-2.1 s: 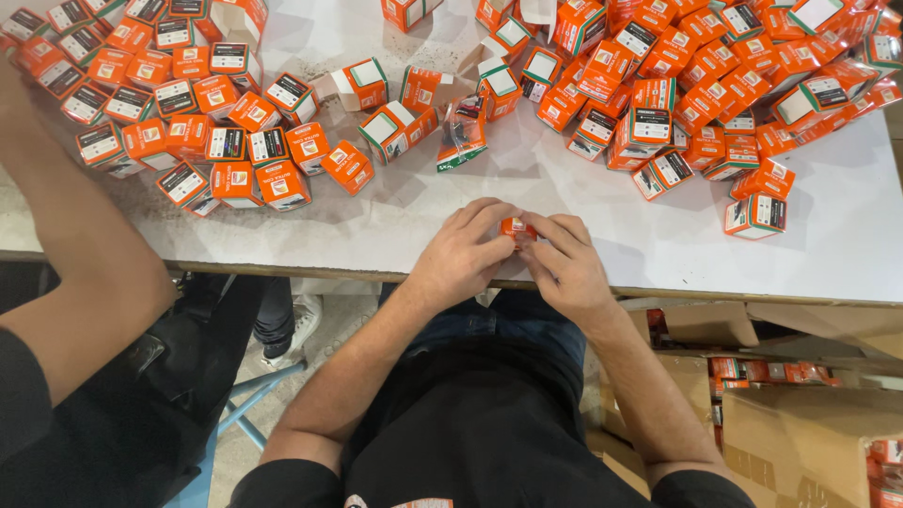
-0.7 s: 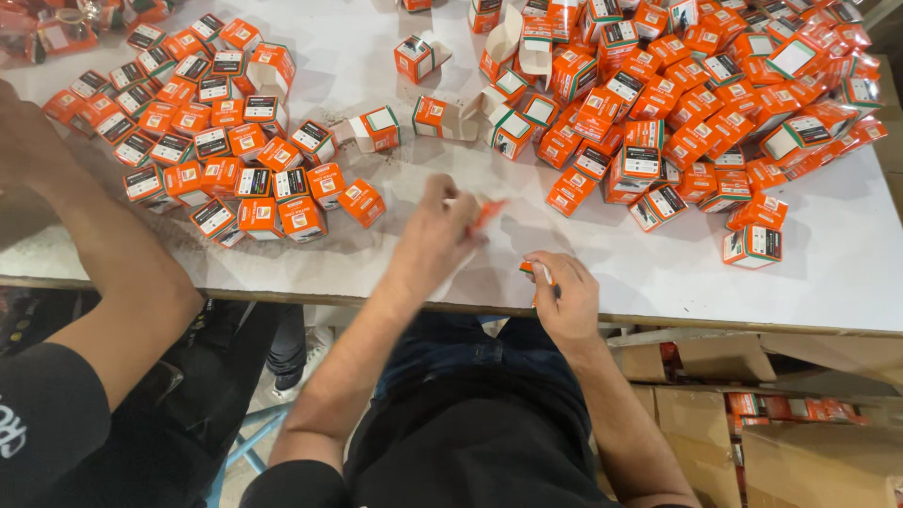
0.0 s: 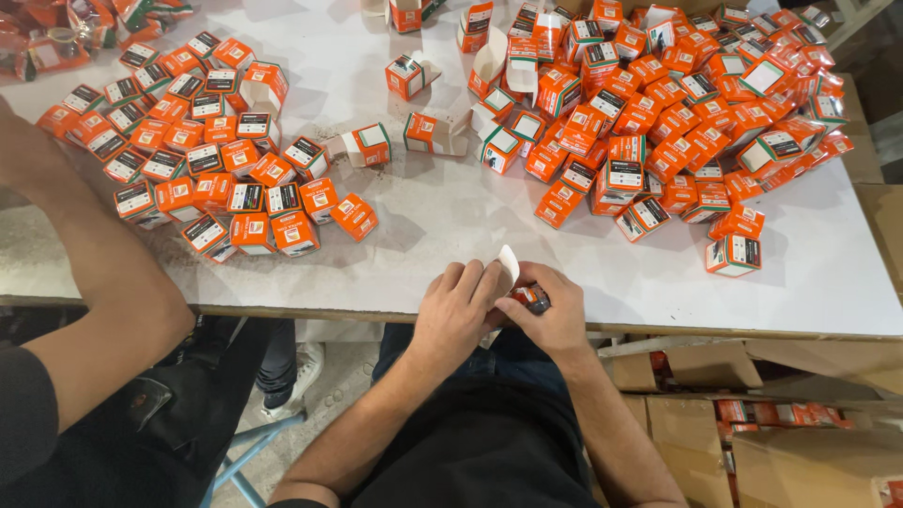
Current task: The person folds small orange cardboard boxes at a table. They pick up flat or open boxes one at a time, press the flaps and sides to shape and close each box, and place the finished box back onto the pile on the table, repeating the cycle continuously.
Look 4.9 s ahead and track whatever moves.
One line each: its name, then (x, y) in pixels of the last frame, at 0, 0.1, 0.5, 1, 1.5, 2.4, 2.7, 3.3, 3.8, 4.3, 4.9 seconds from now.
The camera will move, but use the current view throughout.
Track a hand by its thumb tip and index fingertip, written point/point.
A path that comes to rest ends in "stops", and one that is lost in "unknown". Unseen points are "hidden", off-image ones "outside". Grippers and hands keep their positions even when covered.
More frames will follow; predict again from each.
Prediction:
small orange cardboard box: (499, 285) (500, 285) (502, 284) (500, 269) (498, 269) (503, 267) (502, 267) (497, 269) (494, 265) (497, 272) (496, 272)
orange and green plastic packet: (532, 298) (537, 296) (549, 296) (547, 278) (515, 279) (502, 267) (505, 266) (494, 276) hidden hidden hidden
left hand: (501, 317)/(498, 261) (516, 318)/(497, 262) (482, 284)/(485, 269) (497, 296)/(494, 258) (497, 295)/(498, 242) (495, 296)/(486, 251) (493, 299)/(491, 259) (496, 296)/(489, 264) (486, 291)/(491, 261) (479, 294)/(474, 272) (487, 297)/(489, 284)
right hand: (500, 298)/(515, 268) (508, 292)/(518, 267) (525, 290)/(526, 264) (528, 268)/(542, 250) (511, 297)/(534, 261) (507, 283)/(509, 254) (495, 293)/(495, 272) (507, 283)/(502, 255) (497, 287)/(497, 265) (496, 298)/(498, 267) (501, 289)/(499, 275)

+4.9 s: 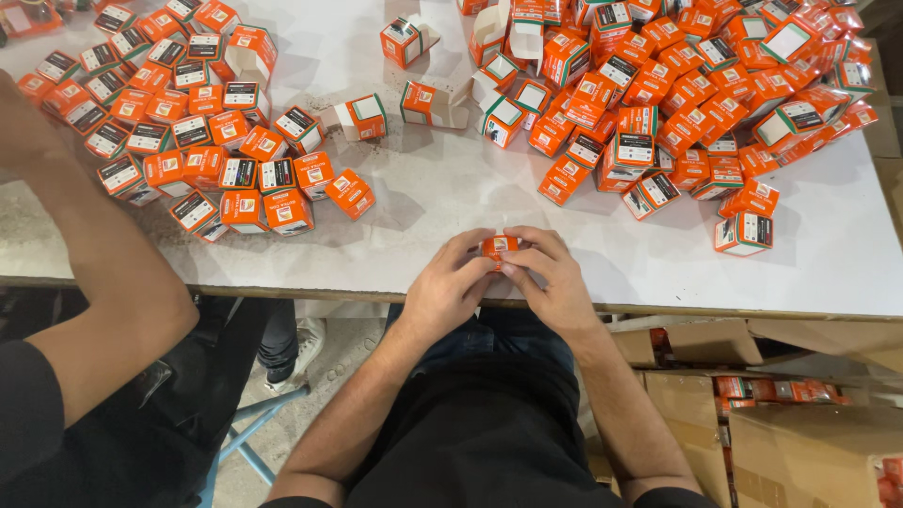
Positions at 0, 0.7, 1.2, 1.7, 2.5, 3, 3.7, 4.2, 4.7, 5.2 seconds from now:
small orange cardboard box: (499, 251) (543, 198) stops
small orange cardboard box: (425, 103) (425, 103) (425, 103) (425, 103) (425, 103) (425, 103) (472, 163) (496, 240) (496, 249) (493, 248)
small orange cardboard box: outside outside outside outside (413, 153) stops
small orange cardboard box: (404, 40) (404, 40) (404, 40) (404, 40) (385, 128) (375, 126) stops
orange and green plastic packet: hidden hidden hidden hidden hidden (432, 59) (512, 273) (532, 297) (527, 273) (524, 261)
left hand: (491, 277)/(493, 264) outside outside outside (439, 66)/(421, 10) (411, 26)/outside (486, 172)/(466, 151) (493, 267)/(490, 221) (495, 281)/(477, 220) (495, 273)/(477, 246)
right hand: (505, 269)/(503, 255) (575, 262)/(583, 245) unknown

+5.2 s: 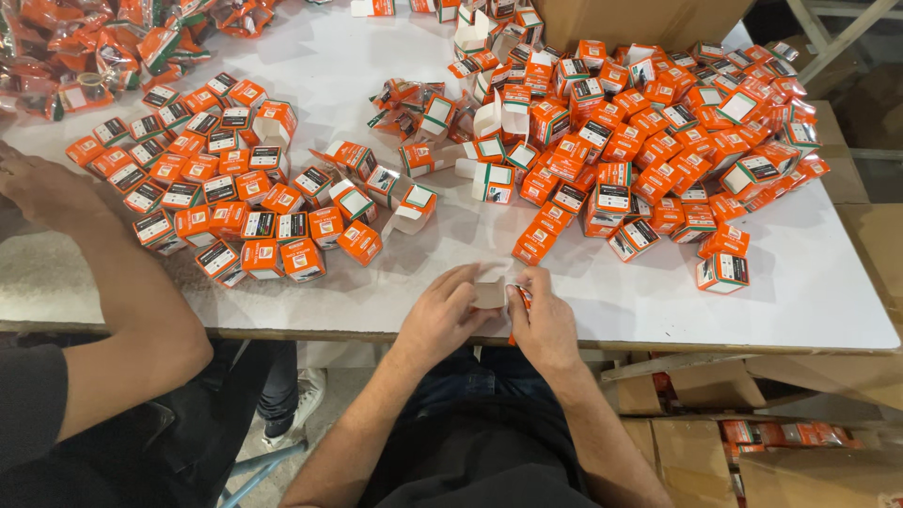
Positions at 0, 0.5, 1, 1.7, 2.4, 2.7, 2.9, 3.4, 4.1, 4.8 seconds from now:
small orange cardboard box: (490, 292) (495, 294) (495, 299) (495, 292) (491, 296) (493, 302) (496, 300) (493, 300) (585, 242) (590, 247)
orange and green plastic packet: (519, 303) (544, 316) (496, 294) (492, 296) hidden hidden hidden hidden hidden hidden
left hand: (492, 315)/(474, 289) (500, 316)/(495, 268) (499, 321)/(490, 274) (488, 321)/(484, 283) (489, 324)/(483, 301) (485, 321)/(472, 297) (487, 321)/(474, 293) (490, 322)/(483, 295) (429, 194)/(428, 169) (438, 129)/(434, 127)
right hand: (509, 291)/(525, 278) (532, 330)/(558, 302) (508, 310)/(505, 295) (497, 319)/(504, 288) (501, 295)/(504, 282) (501, 317)/(490, 292) (495, 312)/(493, 288) (495, 310)/(494, 291) (577, 285)/(581, 262) (551, 298)/(565, 278)

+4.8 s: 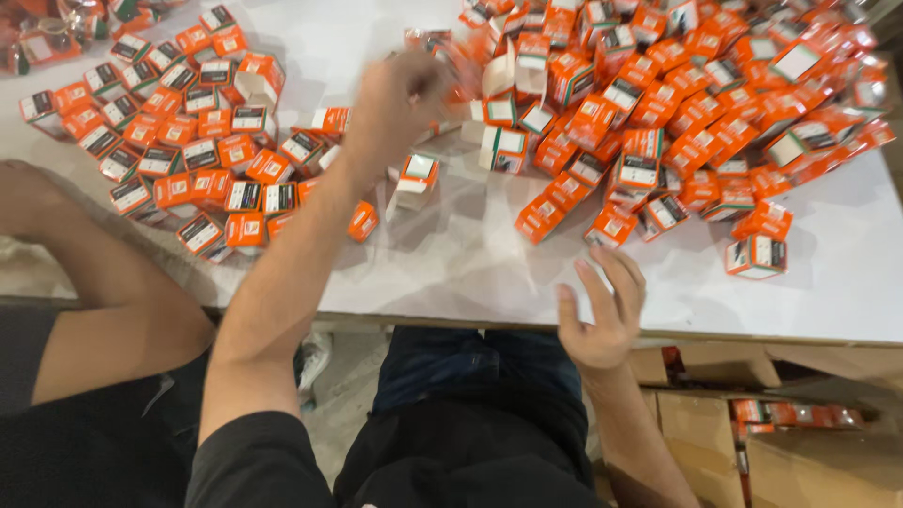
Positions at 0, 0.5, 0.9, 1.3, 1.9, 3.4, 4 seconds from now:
small orange cardboard box: (416, 179) (419, 176) (445, 230) (492, 308) (516, 294) (496, 276) (499, 281)
orange and green plastic packet: (454, 68) (468, 301) (500, 299) (530, 297) (560, 294) (493, 281) hidden
left hand: (441, 87)/(437, 85) (414, 226)/(408, 184) (426, 231)/(444, 202) (496, 299)/(517, 273) (488, 322)/(482, 304) (496, 303)/(496, 254) (493, 306)/(495, 267)
right hand: (564, 284)/(581, 264) (455, 325)/(473, 275) (511, 290)/(499, 277) (512, 283)/(526, 262) (543, 276)/(543, 261) (519, 300)/(505, 276) (499, 286)/(501, 276)

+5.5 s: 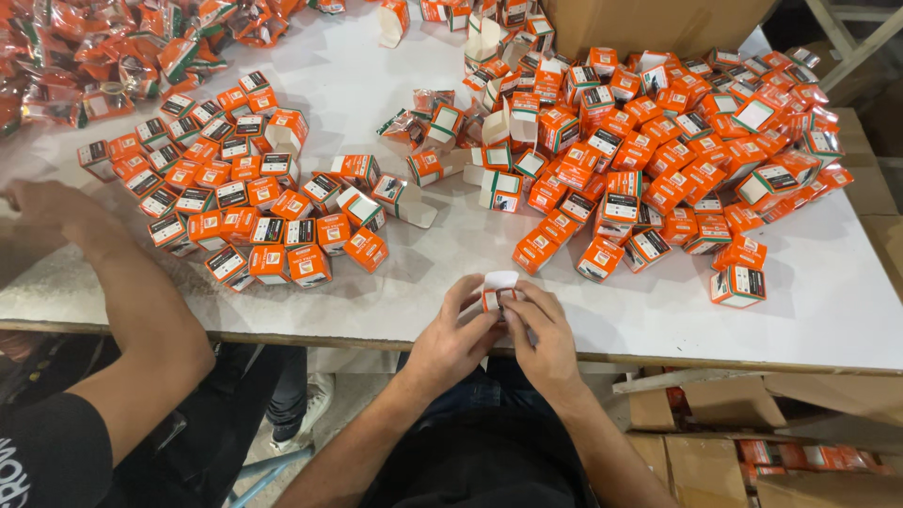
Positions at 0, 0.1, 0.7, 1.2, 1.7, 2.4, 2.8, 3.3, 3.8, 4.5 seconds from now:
small orange cardboard box: (498, 296) (499, 297) (505, 309) (507, 301) (481, 230) stops
small orange cardboard box: (394, 195) (394, 195) (394, 195) (394, 195) (394, 195) (394, 195) (394, 195) (479, 227) (504, 307) (505, 307)
orange and green plastic packet: (402, 128) (402, 128) (402, 128) (402, 128) (407, 129) (519, 303) (553, 332) (552, 341) (544, 327) (551, 322)
left hand: (497, 331)/(496, 313) (500, 328)/(497, 312) (495, 335)/(491, 303) (494, 339)/(501, 319) (404, 140)/(395, 120) (516, 305)/(513, 311) (455, 244)/(459, 237) (465, 262)/(454, 225) (488, 316)/(485, 310) (508, 341)/(505, 287)
right hand: (508, 313)/(506, 296) (509, 310)/(515, 289) (507, 320)/(510, 302) (520, 330)/(517, 306) (546, 303)/(552, 285) (480, 329)/(524, 258) (526, 317)/(535, 313) (524, 324)/(519, 307) (532, 319)/(534, 306) (531, 348)/(548, 310)

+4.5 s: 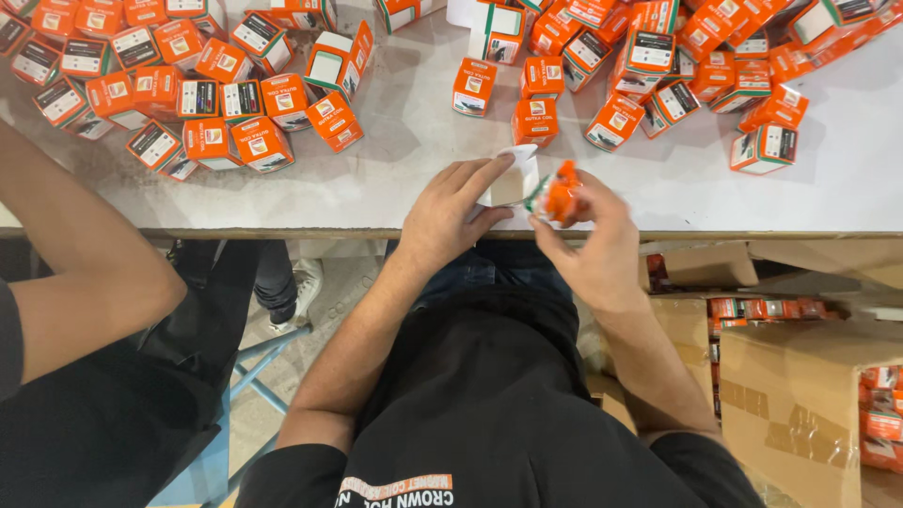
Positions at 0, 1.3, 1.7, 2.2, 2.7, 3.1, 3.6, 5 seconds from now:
small orange cardboard box: (509, 179) (507, 191) (513, 188) (507, 185) (507, 191) (502, 191) (599, 143) (598, 146)
orange and green plastic packet: (560, 195) (501, 198) (501, 184) hidden hidden hidden hidden hidden
orange and green plastic packet: hidden hidden hidden hidden hidden hidden outside (605, 213)
left hand: (508, 217)/(508, 155) (500, 225)/(491, 172) (494, 228)/(502, 196) (495, 219)/(495, 199) (494, 217)/(484, 186) (487, 217)/(487, 210) outside (519, 131)/(527, 87)
right hand: (533, 224)/(554, 181) (508, 216)/(512, 184) (515, 186)/(533, 167) (517, 196)/(516, 179) (509, 202)/(517, 182) (510, 214)/(509, 197) (593, 170)/(621, 135) (587, 191)/(576, 202)

